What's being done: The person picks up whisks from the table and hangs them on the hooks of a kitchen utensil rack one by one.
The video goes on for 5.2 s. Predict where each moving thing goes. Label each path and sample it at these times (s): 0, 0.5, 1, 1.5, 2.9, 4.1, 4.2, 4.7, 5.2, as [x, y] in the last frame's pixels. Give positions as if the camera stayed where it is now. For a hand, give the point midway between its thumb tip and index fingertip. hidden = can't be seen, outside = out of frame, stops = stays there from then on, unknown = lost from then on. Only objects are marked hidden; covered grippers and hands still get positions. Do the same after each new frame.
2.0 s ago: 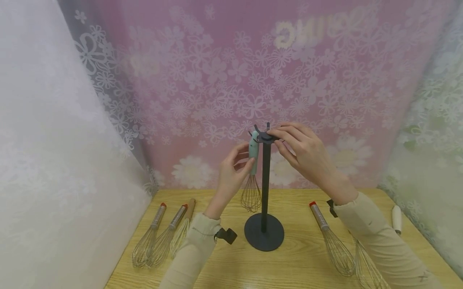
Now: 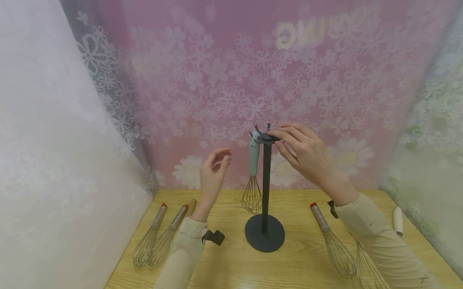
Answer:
left hand: [234, 153] [220, 157] [210, 162] [207, 167] [199, 191] [198, 200] [198, 200] stops

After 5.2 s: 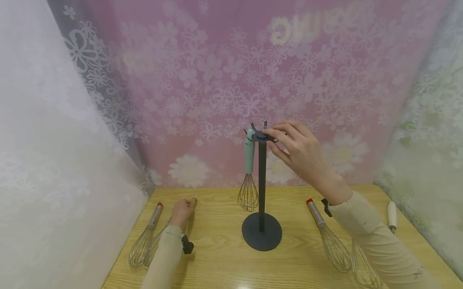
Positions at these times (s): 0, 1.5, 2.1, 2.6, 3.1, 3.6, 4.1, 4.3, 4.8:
wooden handled whisk: [190, 215] [192, 206] [195, 200] [198, 196] [202, 193] [204, 188] [206, 185] [206, 184] [210, 180]
left hand: [198, 201] [200, 193] [202, 190] [205, 188] [209, 183] [211, 179] [213, 177] [214, 175] [217, 170]

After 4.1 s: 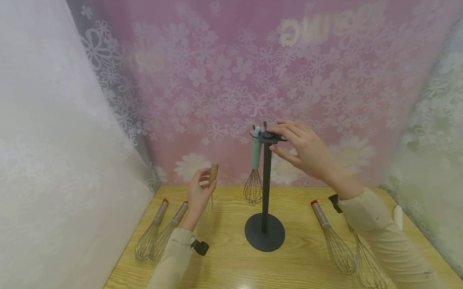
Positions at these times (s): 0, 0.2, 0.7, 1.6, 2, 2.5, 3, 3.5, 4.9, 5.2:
wooden handled whisk: [212, 183] [213, 182] [217, 178] [223, 173] [226, 169] [229, 165] [232, 161] [236, 153] [243, 156] [244, 156]
left hand: [219, 175] [220, 173] [224, 169] [231, 163] [234, 157] [238, 152] [242, 147] [245, 140] [253, 145] [255, 145]

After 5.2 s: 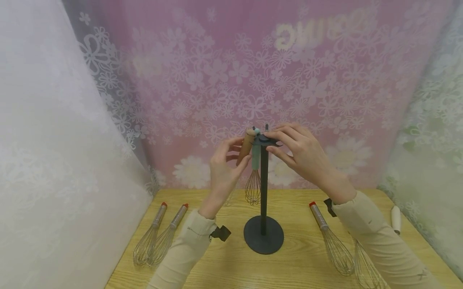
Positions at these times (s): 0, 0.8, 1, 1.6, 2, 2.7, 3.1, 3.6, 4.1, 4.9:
left hand: [252, 147] [250, 145] [250, 144] [248, 144] [241, 145] [229, 148] [219, 150] [207, 154] [191, 161] [187, 180]

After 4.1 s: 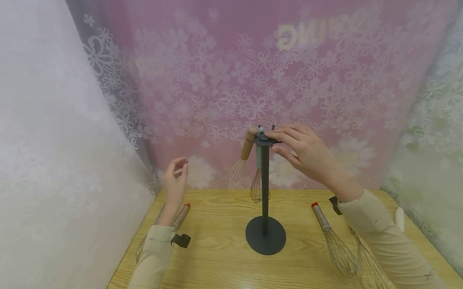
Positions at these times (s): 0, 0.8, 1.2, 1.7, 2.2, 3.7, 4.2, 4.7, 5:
steel whisk with red cap: [179, 219] [179, 219] [179, 219] [179, 219] [178, 220] [183, 217] [188, 210] [192, 205] [194, 202]
left hand: [193, 161] [189, 180] [189, 189] [188, 201] [188, 207] [194, 206] [197, 202] [202, 197] [204, 193]

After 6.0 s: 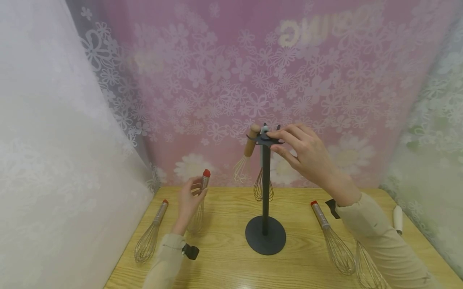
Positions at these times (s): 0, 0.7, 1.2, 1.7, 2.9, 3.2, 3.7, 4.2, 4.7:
steel whisk with red cap: [203, 193] [210, 189] [217, 183] [222, 181] [228, 170] [228, 166] [226, 161] [228, 158] [231, 160]
left hand: [211, 183] [217, 175] [225, 169] [229, 166] [237, 154] [239, 149] [239, 147] [242, 146] [245, 148]

